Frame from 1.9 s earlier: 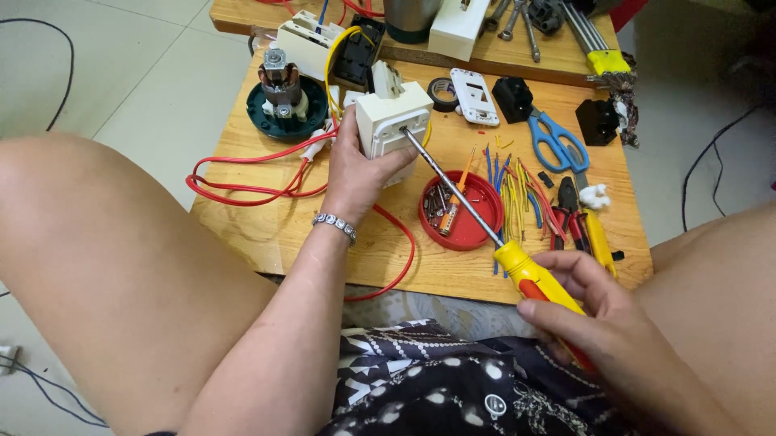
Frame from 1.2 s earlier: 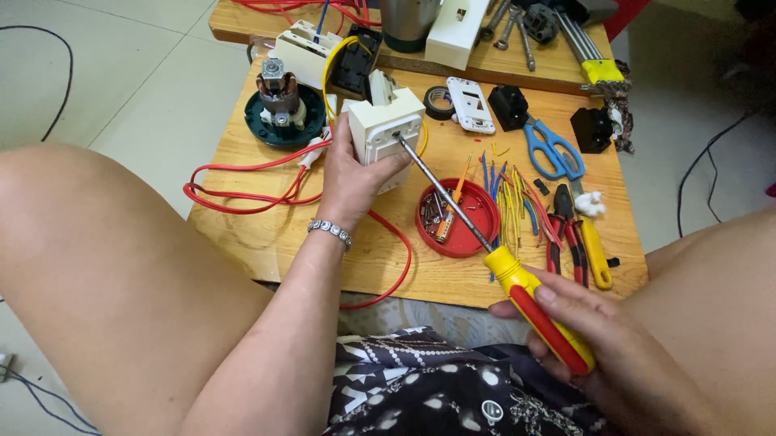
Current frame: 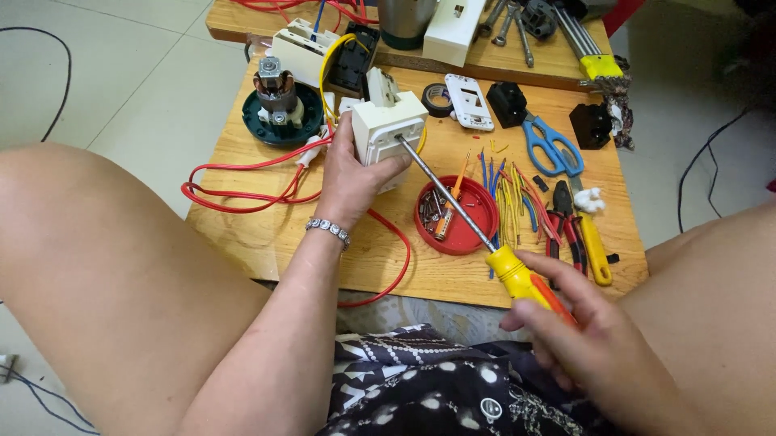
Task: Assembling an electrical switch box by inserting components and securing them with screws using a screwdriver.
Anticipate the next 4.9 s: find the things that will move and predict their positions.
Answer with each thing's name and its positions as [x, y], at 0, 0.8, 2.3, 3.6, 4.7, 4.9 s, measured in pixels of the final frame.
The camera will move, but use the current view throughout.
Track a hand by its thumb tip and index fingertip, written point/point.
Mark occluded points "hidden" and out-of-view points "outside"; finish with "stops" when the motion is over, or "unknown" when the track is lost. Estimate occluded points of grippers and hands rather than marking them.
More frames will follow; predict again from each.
white switch box with screwed mounting plate: [390, 138] [386, 136] [395, 139] [414, 137] [409, 173] [411, 170]
large yellow and red screwdriver: [504, 262] [497, 260] [511, 263] [493, 173] [493, 150] [473, 156]
left hand: [405, 164]/[377, 111] [403, 160]/[372, 110] [407, 165]/[382, 113] [383, 132]/[379, 130] [429, 162]/[400, 131] [427, 154]/[400, 134]
right hand: [524, 307]/[515, 252] [534, 281]/[506, 259] [550, 271]/[505, 294] [459, 165]/[474, 168] [452, 178]/[470, 167] [431, 192]/[450, 176]

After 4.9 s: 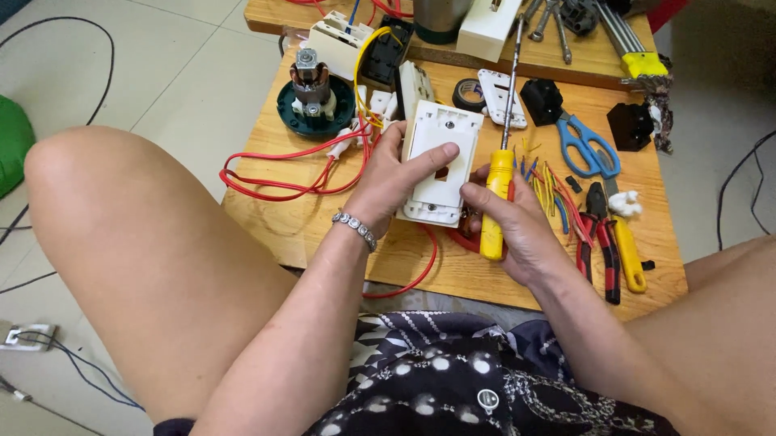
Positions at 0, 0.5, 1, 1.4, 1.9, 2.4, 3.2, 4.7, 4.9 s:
white switch box with screwed mounting plate: [439, 165] [436, 174] [442, 179] [442, 181] [393, 146] [404, 137] [411, 140] stops
large yellow and red screwdriver: [503, 153] [511, 153] [516, 153] [514, 154] [522, 193] [515, 258] [520, 263] [532, 269] [528, 268]
left hand: [457, 150]/[428, 129] [461, 157]/[432, 141] [467, 162]/[437, 146] [465, 162]/[436, 149] [391, 115]/[375, 118] [426, 148]/[393, 101] [430, 155]/[393, 107] [435, 166]/[401, 111] [432, 166]/[402, 110]
right hand: [459, 188]/[478, 172] [464, 186]/[485, 173] [469, 180]/[488, 173] [469, 180]/[487, 174] [514, 234]/[511, 198] [526, 298]/[522, 255] [530, 299]/[529, 259] [565, 291]/[530, 315] [568, 282]/[528, 285]

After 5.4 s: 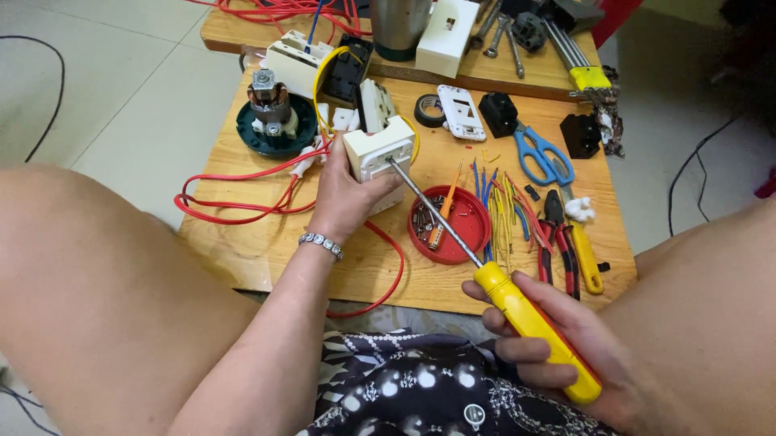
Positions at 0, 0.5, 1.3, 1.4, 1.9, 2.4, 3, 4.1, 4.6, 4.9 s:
white switch box with screwed mounting plate: [380, 160] [379, 158] [387, 163] [383, 165] [379, 162] [365, 157] [373, 184] [422, 157] [417, 158] [393, 163]
large yellow and red screwdriver: [489, 276] [489, 272] [479, 280] [484, 285] [493, 260] [515, 213] [516, 196] [506, 190] stops
left hand: [398, 182]/[367, 133] [396, 182]/[371, 139] [398, 184]/[379, 140] [395, 185]/[374, 140] [394, 179]/[368, 137] [376, 133]/[327, 112] [362, 138]/[355, 150] [421, 180]/[392, 144] [401, 145]/[385, 147] [375, 138]/[376, 151]
right hand: [525, 274]/[473, 285] [502, 290]/[486, 263] [468, 267]/[442, 281] [474, 259]/[439, 279] [501, 225]/[467, 231] [516, 195]/[494, 192] [497, 208]/[524, 190] [426, 186]/[442, 149] [436, 173]/[433, 159] [409, 203]/[409, 162]

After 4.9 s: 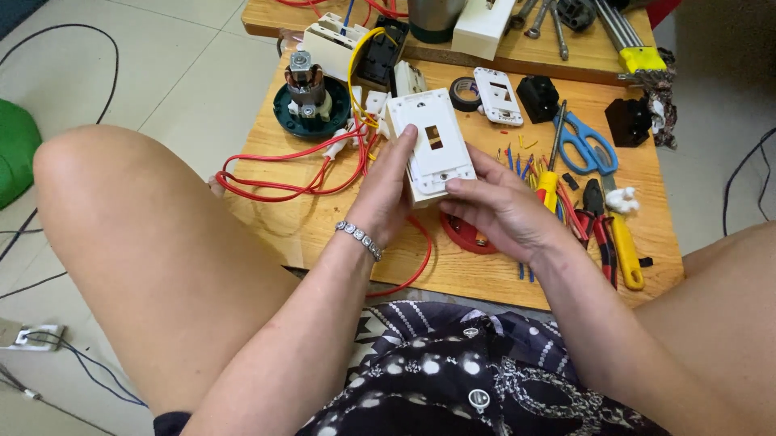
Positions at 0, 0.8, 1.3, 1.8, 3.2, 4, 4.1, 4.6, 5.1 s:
white switch box with screwed mounting plate: [430, 144] [429, 146] [429, 147] [429, 147] [410, 144] [426, 150] [426, 150] [406, 126] [421, 155]
left hand: [415, 117]/[412, 132] [405, 98]/[410, 119] [398, 97]/[412, 118] [382, 93]/[403, 115] [430, 135]/[405, 134] [430, 121]/[415, 136] [428, 122]/[415, 138] [404, 88]/[389, 109] [385, 124]/[410, 143]
right hand: [447, 185]/[447, 143] [444, 202]/[453, 134] [444, 202]/[454, 135] [443, 203]/[452, 136] [438, 186]/[451, 153] [455, 190]/[462, 164] [454, 191]/[461, 166] [478, 167]/[481, 149] [434, 171]/[451, 144]

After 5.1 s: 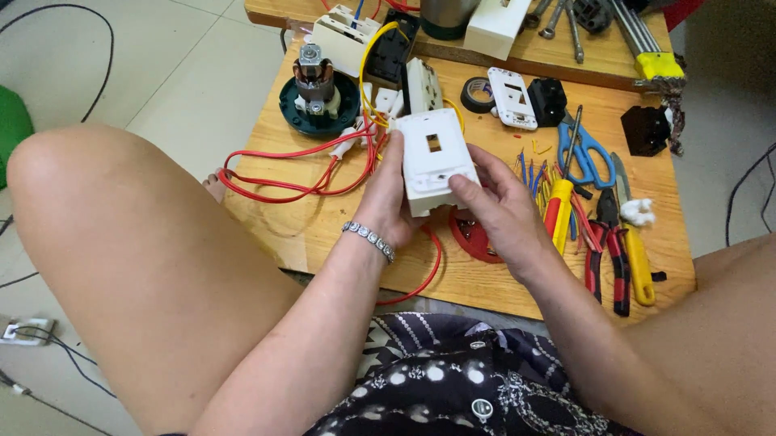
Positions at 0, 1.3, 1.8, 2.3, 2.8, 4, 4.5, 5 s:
white switch box with screwed mounting plate: [434, 157] [430, 141] [435, 140] [469, 153] [469, 154] [469, 158] [443, 162] [445, 176]
white slotted mounting plate: [513, 98] [508, 77] [526, 65] [510, 114] stops
white covered switch box with rectangular hole: [497, 23] [497, 23] [497, 23] [539, 32] [570, 68] [521, 68] stops
white rectangular cover frame: hidden hidden hidden hidden [525, 29] [523, 73] [516, 101] [504, 195]
left hand: [397, 124]/[420, 143] [435, 127]/[419, 137] [442, 128]/[427, 132] [473, 154]/[462, 143] [473, 155]/[457, 140] [474, 161]/[455, 143] [451, 159]/[438, 153] [417, 152]/[441, 177]
right hand: [450, 177]/[466, 148] [478, 132]/[507, 109] [500, 115]/[522, 92] [495, 73]/[530, 31] [528, 85]/[580, 67] [518, 97]/[514, 83] [527, 94]/[549, 66] [540, 150]/[532, 156]

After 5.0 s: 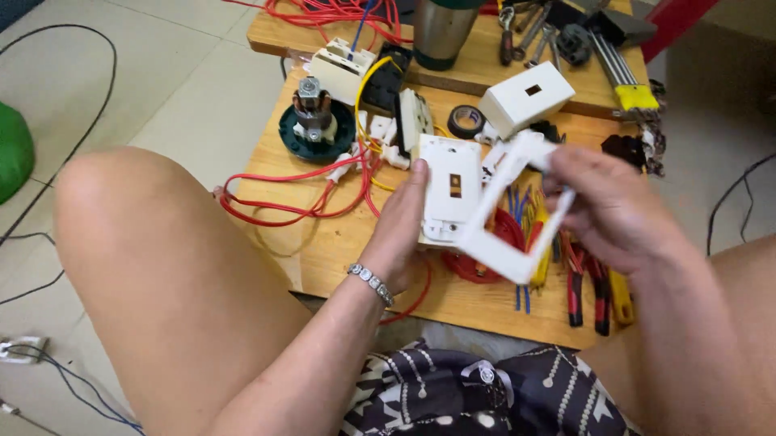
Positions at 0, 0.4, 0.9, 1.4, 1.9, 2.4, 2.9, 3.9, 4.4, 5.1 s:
white switch box with screwed mounting plate: [449, 189] [480, 200] [480, 190] [453, 159] [461, 164] [444, 180] [453, 181] [453, 184] [409, 148] [465, 129]
white rectangular cover frame: [515, 208] [486, 197] [486, 190] [454, 157] [462, 163] [445, 179] [454, 185] [454, 188] [409, 146] [466, 125]
left hand: [416, 165]/[444, 187] [434, 147]/[455, 175] [486, 188]/[465, 175] [441, 162]/[452, 152] [428, 124]/[422, 131] [401, 127]/[417, 133] [431, 145]/[422, 115] [431, 140]/[429, 125] [346, 108]/[364, 118] [459, 170]/[403, 132]
right hand: [559, 159]/[549, 165] [494, 144]/[502, 138] [492, 136]/[494, 127] [520, 123]/[490, 130] [491, 130]/[470, 143] [477, 140]/[451, 151] [487, 144]/[476, 119] [488, 148]/[477, 120] [445, 176]/[441, 164] [511, 125]/[489, 125]

